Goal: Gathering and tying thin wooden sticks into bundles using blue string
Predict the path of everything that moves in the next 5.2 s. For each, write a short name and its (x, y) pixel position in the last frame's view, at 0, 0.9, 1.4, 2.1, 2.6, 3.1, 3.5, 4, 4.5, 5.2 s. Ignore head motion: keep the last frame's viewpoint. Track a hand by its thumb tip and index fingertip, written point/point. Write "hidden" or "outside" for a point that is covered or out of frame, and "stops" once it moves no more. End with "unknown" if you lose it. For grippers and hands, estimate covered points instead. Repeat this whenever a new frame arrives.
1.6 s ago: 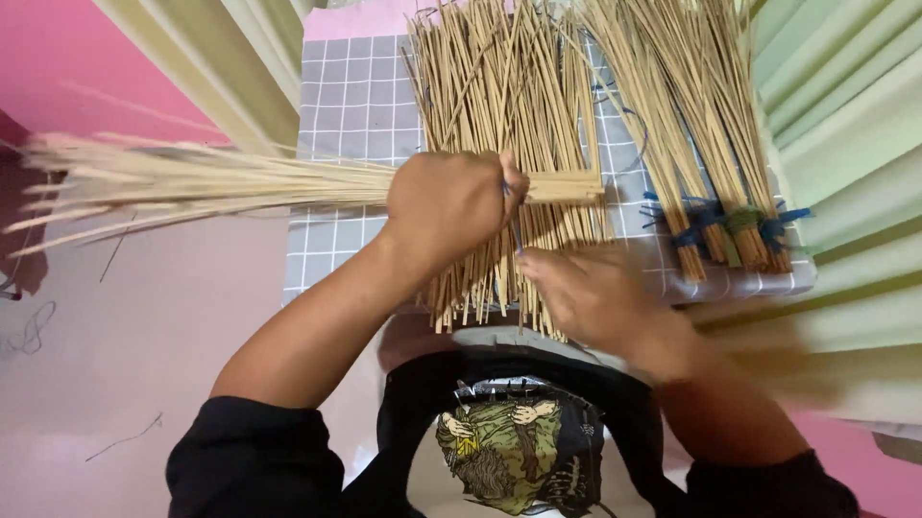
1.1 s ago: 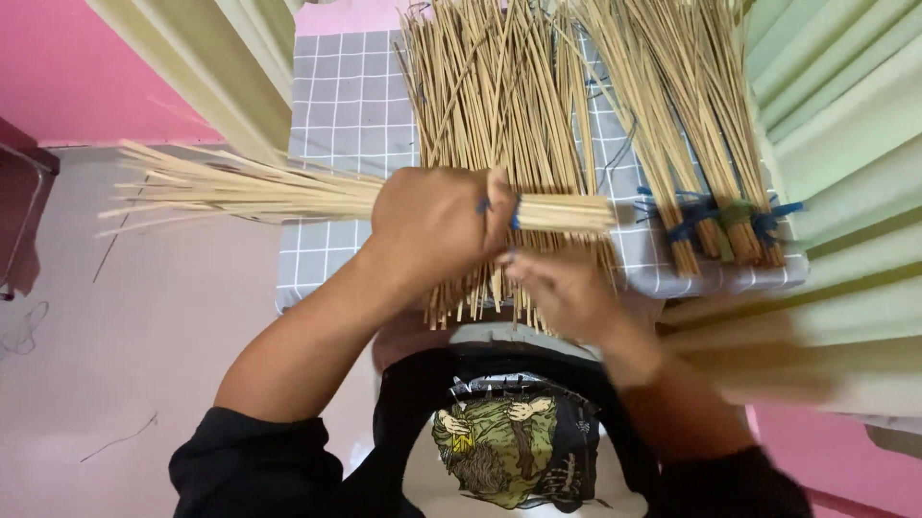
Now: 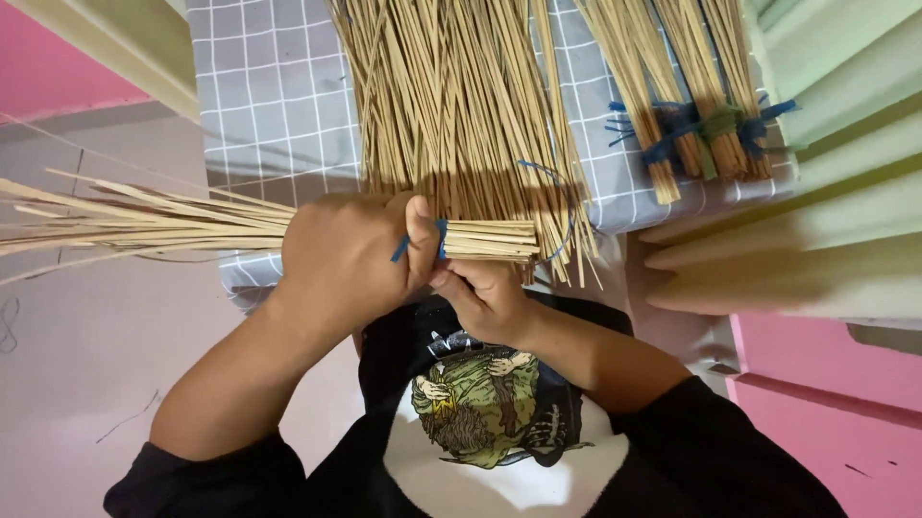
bundle of thin wooden sticks: (267, 230) (256, 229) (257, 227) (239, 227) (238, 227) (235, 232) (241, 232) (233, 235) (236, 226) (256, 223)
blue string: (439, 240) (432, 239) (433, 240) (432, 231) (431, 231) (420, 226) (434, 243) (430, 238) (443, 250) (427, 217)
left hand: (422, 210)/(395, 248) (412, 208)/(388, 249) (413, 210)/(389, 248) (411, 201)/(391, 236) (408, 202)/(389, 235) (402, 198)/(376, 226) (423, 215)/(388, 240) (415, 216)/(387, 226) (428, 240)/(400, 248) (405, 191)/(383, 221)
right hand: (441, 276)/(424, 290) (438, 275)/(417, 288) (431, 273)/(415, 288) (440, 260)/(419, 284) (440, 262)/(415, 275) (442, 267)/(422, 261) (461, 259)/(441, 253) (461, 263)/(440, 260) (489, 232)/(470, 229) (441, 246)/(420, 244)

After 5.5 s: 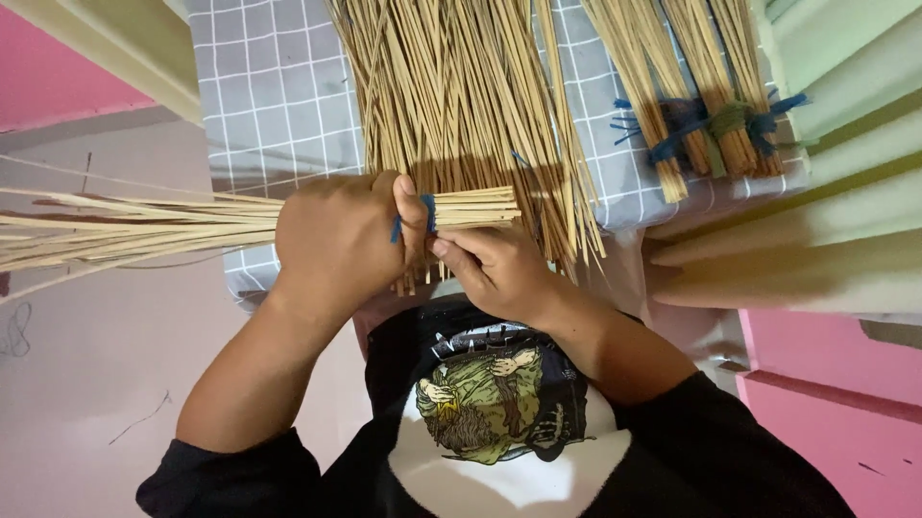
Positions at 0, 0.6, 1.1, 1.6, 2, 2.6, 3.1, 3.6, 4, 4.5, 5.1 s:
bundle of thin wooden sticks: (256, 222) (242, 224) (256, 225) (255, 230) (246, 217) (248, 213) (250, 214) (251, 215) (257, 206) (265, 185) (342, 97)
blue string: (428, 213) (422, 211) (424, 210) (423, 214) (443, 220) (415, 181) (427, 194) (424, 195) (438, 222) (441, 201) (480, 210)
left hand: (401, 186)/(386, 217) (394, 186)/(378, 216) (398, 187)/(380, 216) (400, 191)/(378, 219) (422, 200)/(399, 225) (389, 162)/(373, 197) (398, 176)/(381, 200) (397, 178)/(379, 201) (421, 212)/(389, 233) (419, 160)/(393, 205) (478, 156)/(452, 159)
right hand: (448, 241)/(427, 237) (444, 244)/(419, 233) (448, 245)/(423, 229) (444, 248)/(423, 236) (506, 174)/(465, 189) (428, 245)/(408, 252) (436, 250)/(415, 250) (442, 243)/(423, 239) (480, 189)/(457, 193) (459, 219)/(448, 219) (470, 228)/(492, 240)

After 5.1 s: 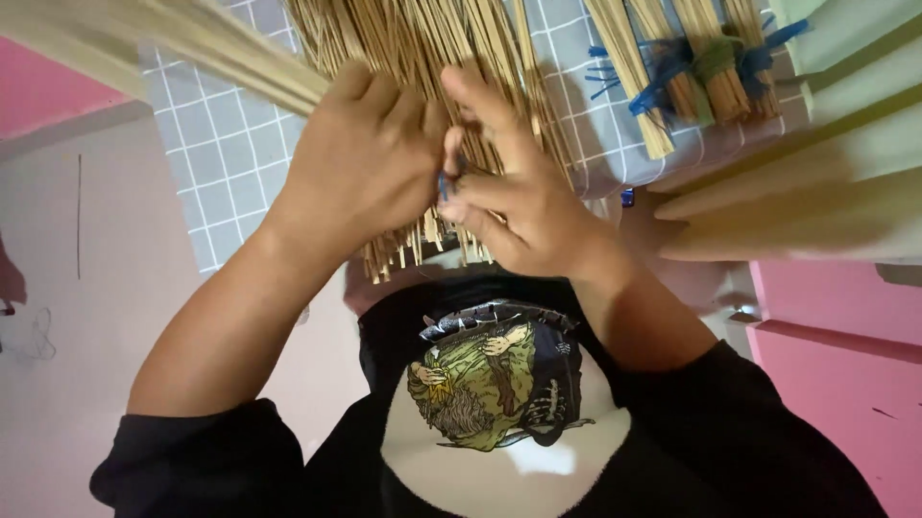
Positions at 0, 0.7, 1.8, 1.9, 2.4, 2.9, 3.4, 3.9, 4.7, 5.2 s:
bundle of thin wooden sticks: (274, 75) (437, 64) (428, 54) (430, 53) (428, 54) (430, 45) (421, 45) (421, 41) (425, 42) (417, 41)
blue string: (444, 187) hidden (474, 170) (478, 175) (477, 162) (484, 161) (471, 180) (464, 180) (461, 184) (459, 186)
left hand: (436, 127)/(408, 133) (491, 147)/(460, 165) (455, 164)/(461, 151) (462, 166)/(470, 156) (467, 178)/(474, 179) (461, 186)/(471, 172) (451, 187)/(455, 160) (447, 185)/(465, 152) (433, 178)/(453, 167) (418, 170)/(431, 155)
right hand: (434, 208)/(461, 218) (475, 187)/(470, 191) (491, 156)/(491, 126) (494, 145)/(504, 113) (485, 163)/(469, 154) (483, 156)/(475, 148) (495, 154)/(474, 160) (475, 159)/(464, 168) (490, 161)/(461, 171) (496, 161)/(471, 174)

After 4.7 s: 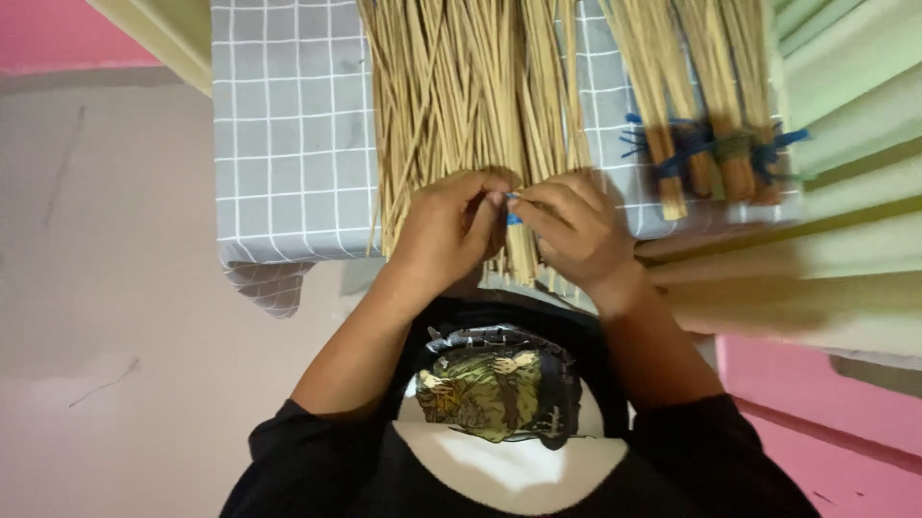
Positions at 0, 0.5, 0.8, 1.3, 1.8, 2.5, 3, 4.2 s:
bundle of thin wooden sticks: (509, 86) (502, 83) (490, 75) (501, 64) (509, 53) outside outside outside
blue string: (513, 213) (510, 215) (499, 201) (529, 199) (555, 199) (732, 48) hidden (619, 42)
left hand: (490, 202)/(510, 197) (477, 194)/(492, 182) (460, 182)/(474, 173) (496, 169)/(503, 159) (529, 186)/(539, 165) (442, 108)/(418, 63) (389, 77)/(382, 37) (401, 96)/(392, 70)
right hand: (542, 198)/(513, 202) (547, 198)/(521, 206) (557, 207)/(544, 215) (588, 176)/(592, 169) (557, 217)/(575, 154) (759, 72)/outside (594, 41)/(614, 23) (591, 31)/(601, 30)

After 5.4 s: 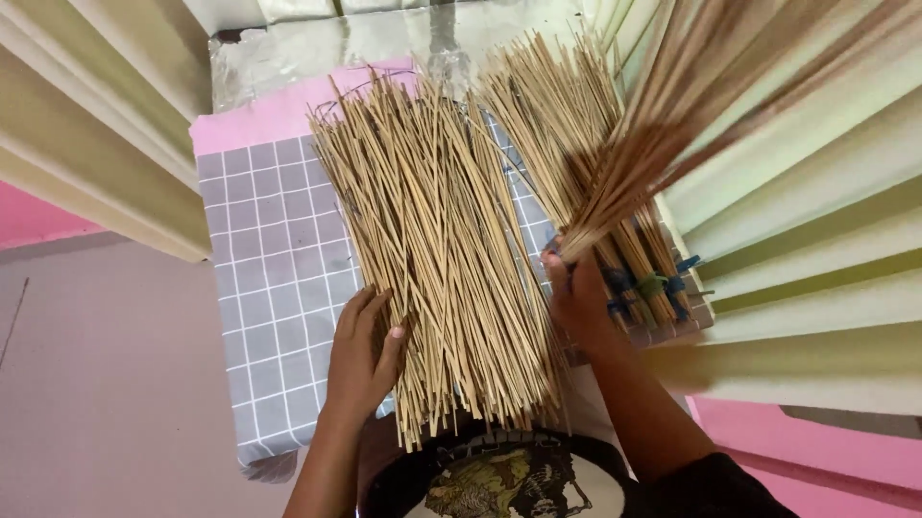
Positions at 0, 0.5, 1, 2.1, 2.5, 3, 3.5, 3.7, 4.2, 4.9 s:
bundle of thin wooden sticks: (663, 129) (340, 209) (315, 295) (291, 308) (296, 310) (730, 213) (623, 158) (643, 199) (468, 226) (565, 183)
blue string: (555, 246) (513, 361) (534, 330) (543, 386) (520, 370) (579, 251) hidden hidden hidden hidden
left hand: (400, 326)/(389, 294) (384, 228)/(400, 233) (322, 260)/(351, 308) (270, 290)/(301, 320) (320, 277)/(334, 324) (425, 311)/(366, 297) (459, 430)/(417, 322) (469, 457)/(453, 371) (482, 437)/(476, 369) (542, 428)/(548, 394)
right hand: (550, 256)/(553, 249) (495, 364)/(492, 324) (611, 340)/(598, 275) (518, 404)/(507, 375) (498, 375)/(491, 346) (570, 264)/(578, 257) (604, 320)/(605, 315) (603, 368)/(602, 347) (538, 368)/(548, 369) (559, 294)/(551, 297)

